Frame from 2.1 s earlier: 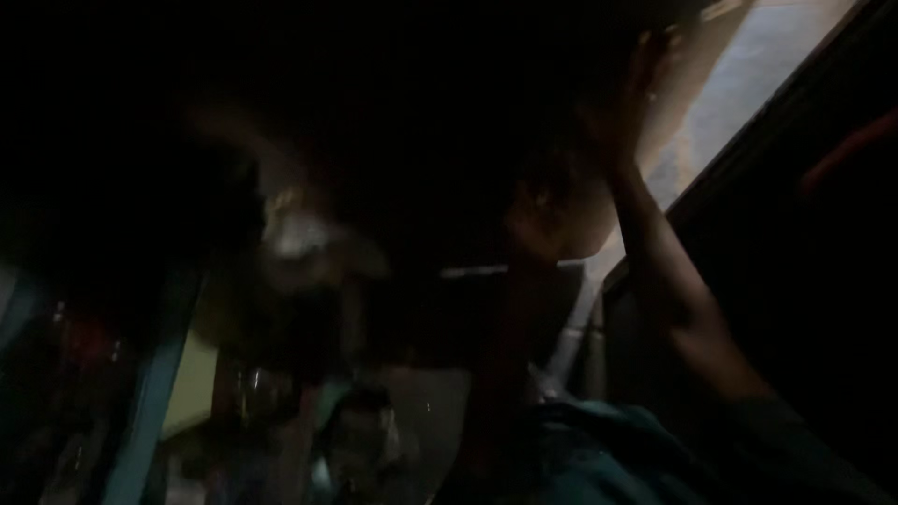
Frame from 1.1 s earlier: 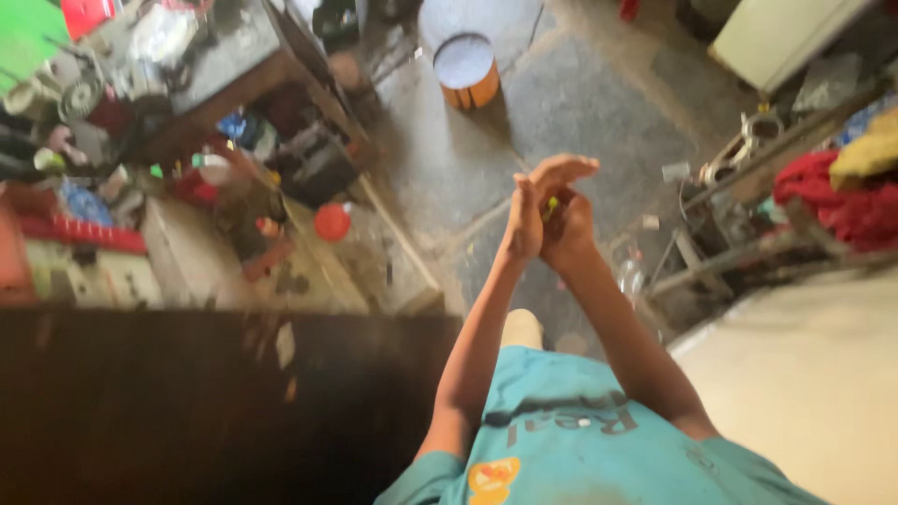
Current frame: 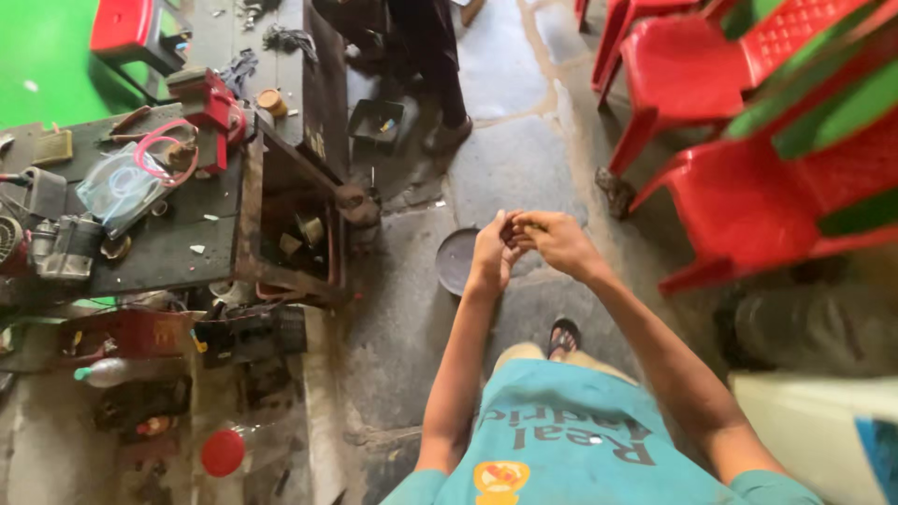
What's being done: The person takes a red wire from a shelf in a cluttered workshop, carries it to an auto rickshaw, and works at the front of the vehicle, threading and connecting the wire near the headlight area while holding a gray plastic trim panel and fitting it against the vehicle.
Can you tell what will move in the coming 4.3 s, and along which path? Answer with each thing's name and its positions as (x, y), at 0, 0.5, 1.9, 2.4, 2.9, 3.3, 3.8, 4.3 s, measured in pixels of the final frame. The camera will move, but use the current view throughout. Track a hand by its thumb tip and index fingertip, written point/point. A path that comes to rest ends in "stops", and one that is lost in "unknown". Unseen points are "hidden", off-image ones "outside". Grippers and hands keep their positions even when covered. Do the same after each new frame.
left hand: (500, 213)/(521, 214) (439, 78)/(454, 74) outside (340, 39)/(339, 42) (344, 47)/(345, 50) (336, 64)/(325, 72) (339, 79)/(307, 81) (348, 21)/(342, 20)
right hand: (526, 226)/(514, 221) (455, 82)/(450, 82) outside outside outside outside outside outside

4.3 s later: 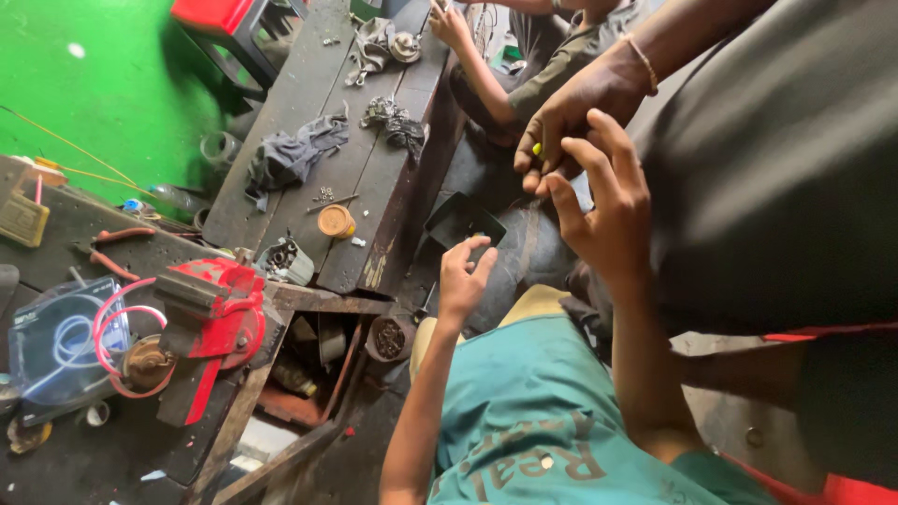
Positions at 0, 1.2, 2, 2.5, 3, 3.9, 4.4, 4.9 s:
left hand: (494, 253)/(486, 240) (465, 260)/(448, 241) (435, 413)/(423, 414) (450, 435)/(444, 443) (335, 407)/(338, 408) outside (34, 440)/(36, 433) (144, 410)/(138, 406)
right hand: (552, 174)/(570, 142) (516, 274)/(518, 261) (520, 375)/(527, 370) (516, 381)/(529, 372) (419, 325)/(424, 320) (363, 336)/(363, 328) (320, 352)/(318, 343) (170, 454)/(163, 434)

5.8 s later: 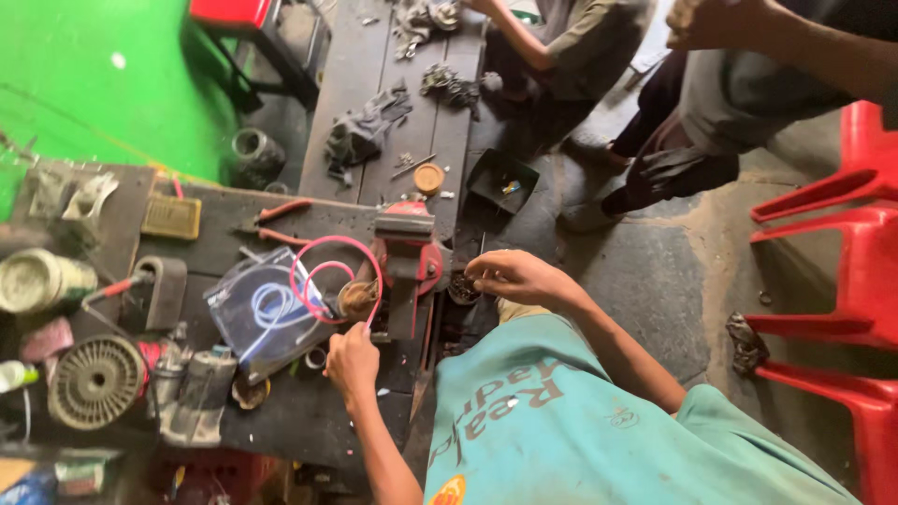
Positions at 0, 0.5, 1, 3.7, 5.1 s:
pink and white flexible strip: (337, 281) (318, 272) (313, 298) (386, 287) (615, 212)
left hand: (364, 332)/(363, 327) (337, 308)/(345, 305) (364, 319)/(338, 305) unknown
right hand: (477, 287)/(469, 275) (458, 321)/(446, 305) (387, 352)/(370, 320) (517, 276)/(511, 271) (682, 223)/(722, 138)

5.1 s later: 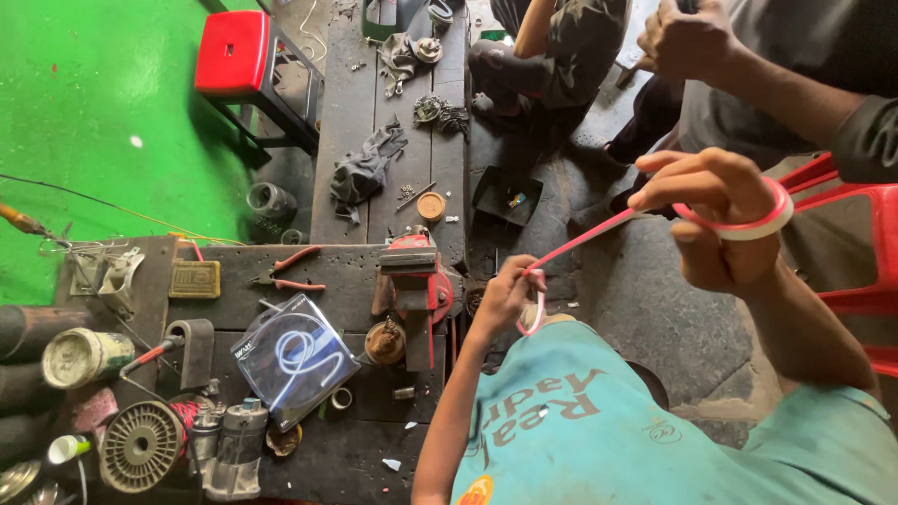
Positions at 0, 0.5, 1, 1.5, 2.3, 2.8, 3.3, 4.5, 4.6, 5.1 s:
pink and white flexible strip: (617, 222) (601, 236) (490, 273) (600, 257) (555, 251) (479, 368) (386, 426) (313, 411) (313, 411) hidden
left hand: (528, 274)/(536, 265) (511, 301)/(513, 312) (452, 272)/(443, 256) (557, 307)/(562, 308) (532, 269)/(540, 246) (443, 346)/(443, 346) (369, 471)/(387, 416) (363, 429)/(345, 447) (431, 379)/(420, 387) (665, 258)/(640, 266)
right hand: (679, 234)/(703, 147) (633, 184)/(662, 122) (577, 293)/(583, 303) (697, 272)/(643, 268) (572, 235)/(578, 194) (562, 380)/(569, 373) (358, 373)/(387, 401) (572, 293)/(563, 275) (613, 278)/(604, 260) (819, 262)/(825, 247)

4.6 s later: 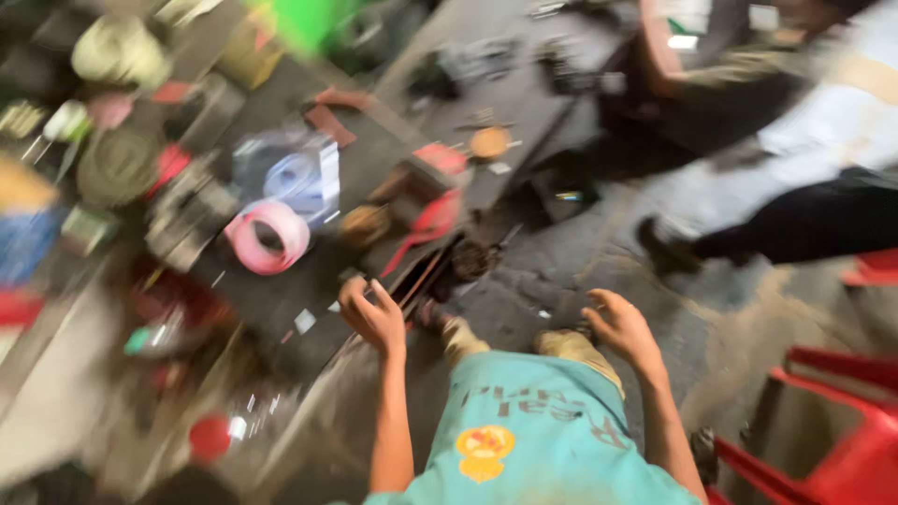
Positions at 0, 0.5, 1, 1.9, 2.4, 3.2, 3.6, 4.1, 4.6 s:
left hand: (377, 282)/(364, 281) (644, 331)/(619, 322) (817, 352)/(798, 341) outside outside outside outside outside outside
right hand: (585, 314)/(591, 295) (764, 428)/(781, 420) (821, 396)/(815, 398) outside outside outside outside outside outside

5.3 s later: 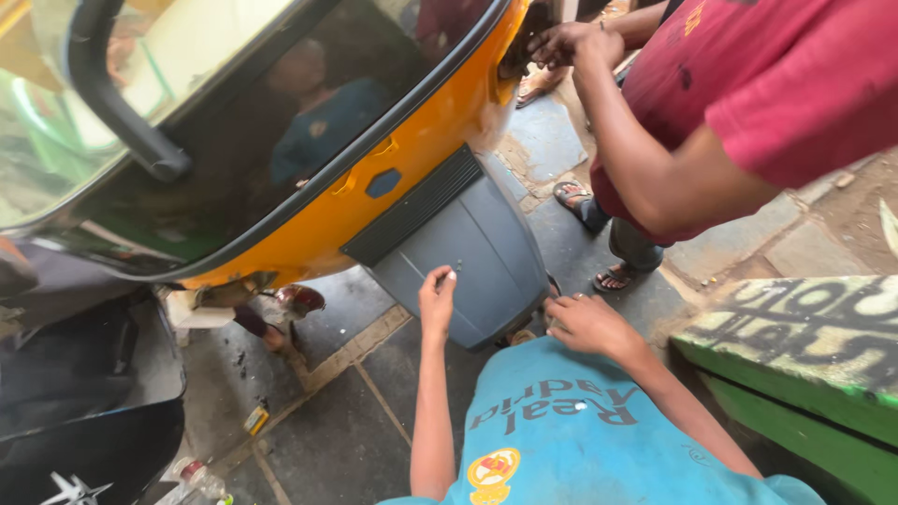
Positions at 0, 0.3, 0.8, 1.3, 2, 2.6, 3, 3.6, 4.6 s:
gray plastic headlight trim panel: hidden (667, 22) (667, 22) (667, 22) (667, 22) (656, 144) (647, 158) (645, 91) outside
thin red twisted wire: hidden hidden hidden (560, 137) (560, 137) (560, 137) (541, 157) (577, 129) (597, 124)
left hand: (453, 275)/(451, 269) (472, 253)/(472, 247) (474, 249)/(474, 244) (498, 241)/(498, 235) (532, 176)/(536, 173) (579, 197)/(553, 161) (522, 153)/(525, 139) (572, 155)/(535, 113) (552, 162)/(549, 146)
right hand: (552, 334)/(553, 317) (558, 319)/(556, 299) (550, 302)/(549, 283) (553, 293)/(550, 271) (565, 267)/(574, 243) (627, 228)/(621, 216) (649, 230)/(627, 225) (671, 185)/(633, 189) (671, 172)/(671, 170)

